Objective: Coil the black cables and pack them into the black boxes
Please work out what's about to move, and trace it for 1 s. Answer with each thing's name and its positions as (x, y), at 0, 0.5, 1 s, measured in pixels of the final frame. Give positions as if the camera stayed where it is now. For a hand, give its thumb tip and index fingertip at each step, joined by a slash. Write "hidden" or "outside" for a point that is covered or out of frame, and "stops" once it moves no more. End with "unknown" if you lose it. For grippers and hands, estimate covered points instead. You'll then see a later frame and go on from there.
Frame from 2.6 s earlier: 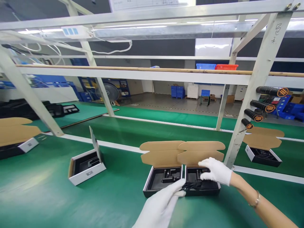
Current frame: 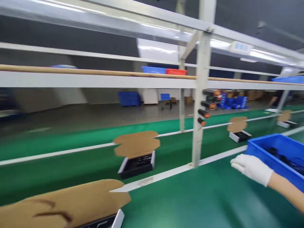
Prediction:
black cable with round head: hidden (302, 164) outside
right hand: (234, 163)/(233, 164) (299, 155)/outside (300, 136)/(302, 144)

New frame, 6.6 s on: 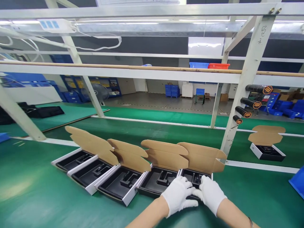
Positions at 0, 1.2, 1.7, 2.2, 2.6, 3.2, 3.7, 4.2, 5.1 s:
black box with cardboard lid: (197, 175) (186, 129) stops
black box with cardboard lid: (161, 174) (165, 173) (206, 176) stops
black box with cardboard lid: (94, 170) (99, 168) hidden hidden hidden (142, 176) stops
black cable with round head: hidden hidden hidden hidden hidden hidden hidden (292, 218) outside
left hand: (199, 207)/(195, 193) (113, 176)/(115, 177) unknown
right hand: (197, 196)/(200, 191) (180, 187)/(177, 184) outside outside outside outside outside/(297, 204) (265, 199)/(263, 204) outside

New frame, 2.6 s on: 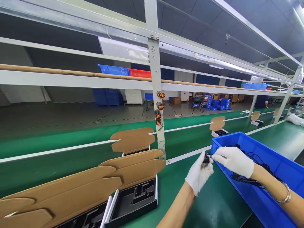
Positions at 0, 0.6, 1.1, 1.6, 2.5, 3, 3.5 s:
black cable with round head: (223, 168) (209, 190) (209, 196) (199, 205) (197, 202) (194, 208) outside
black cable with round head: hidden hidden hidden (197, 187) (203, 174) (200, 182) (200, 182)
left hand: (204, 149)/(209, 156) (183, 164)/(183, 167) (183, 174)/(184, 176) (182, 195)/(182, 190) (169, 203)/(168, 202) (176, 203)/(174, 202) (119, 213)/(128, 215)
right hand: (214, 156)/(215, 161) (229, 186)/(230, 188) (213, 171)/(206, 173) (190, 182)/(191, 186) (208, 167)/(213, 177) (201, 221)/(197, 202) (195, 149)/(196, 150)

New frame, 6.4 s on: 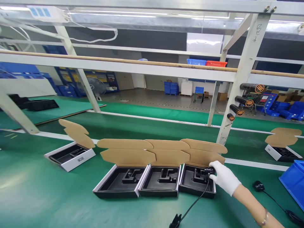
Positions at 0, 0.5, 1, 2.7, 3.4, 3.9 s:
black box with cardboard lid: (162, 174) (162, 174) (162, 174) (181, 166) (187, 168) (187, 168)
black box with cardboard lid: (123, 175) (123, 175) (123, 175) (145, 164) (149, 173) (149, 173)
black cable with round head: (192, 204) (190, 185) (202, 176) hidden hidden hidden
black cable with round head: (280, 208) (280, 208) (280, 208) (280, 208) (280, 208) outside
right hand: (214, 175)/(210, 169) (198, 203)/(194, 169) (212, 171)/(205, 166) (242, 168)/(242, 168) (254, 198)/(257, 201) (242, 201)/(240, 199)

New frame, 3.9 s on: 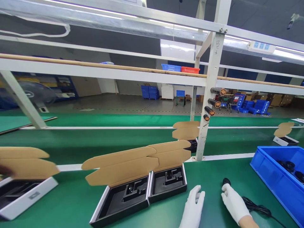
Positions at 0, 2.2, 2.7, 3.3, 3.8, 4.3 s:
black cable with round head: (254, 206) hidden (164, 198) (116, 205) (152, 184) (165, 181)
left hand: (203, 192)/(200, 188) (181, 195)/(198, 203) unknown
right hand: (223, 193)/(221, 192) (198, 203)/(186, 191) (187, 170)/(184, 162) (162, 203)/(158, 180) (175, 174)/(170, 173) (174, 185)/(180, 181)

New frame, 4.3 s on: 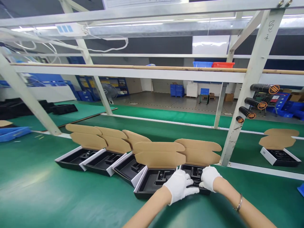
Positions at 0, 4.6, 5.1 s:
black box with cardboard lid: (197, 171) (239, 143) (239, 143)
black cable with round head: hidden (221, 221) (209, 208)
black cable with round head: hidden outside (295, 217)
left hand: (197, 190)/(194, 186) (217, 210)/(216, 215) unknown
right hand: (198, 183)/(204, 180) (258, 198)/(265, 213) (264, 164)/(268, 167)

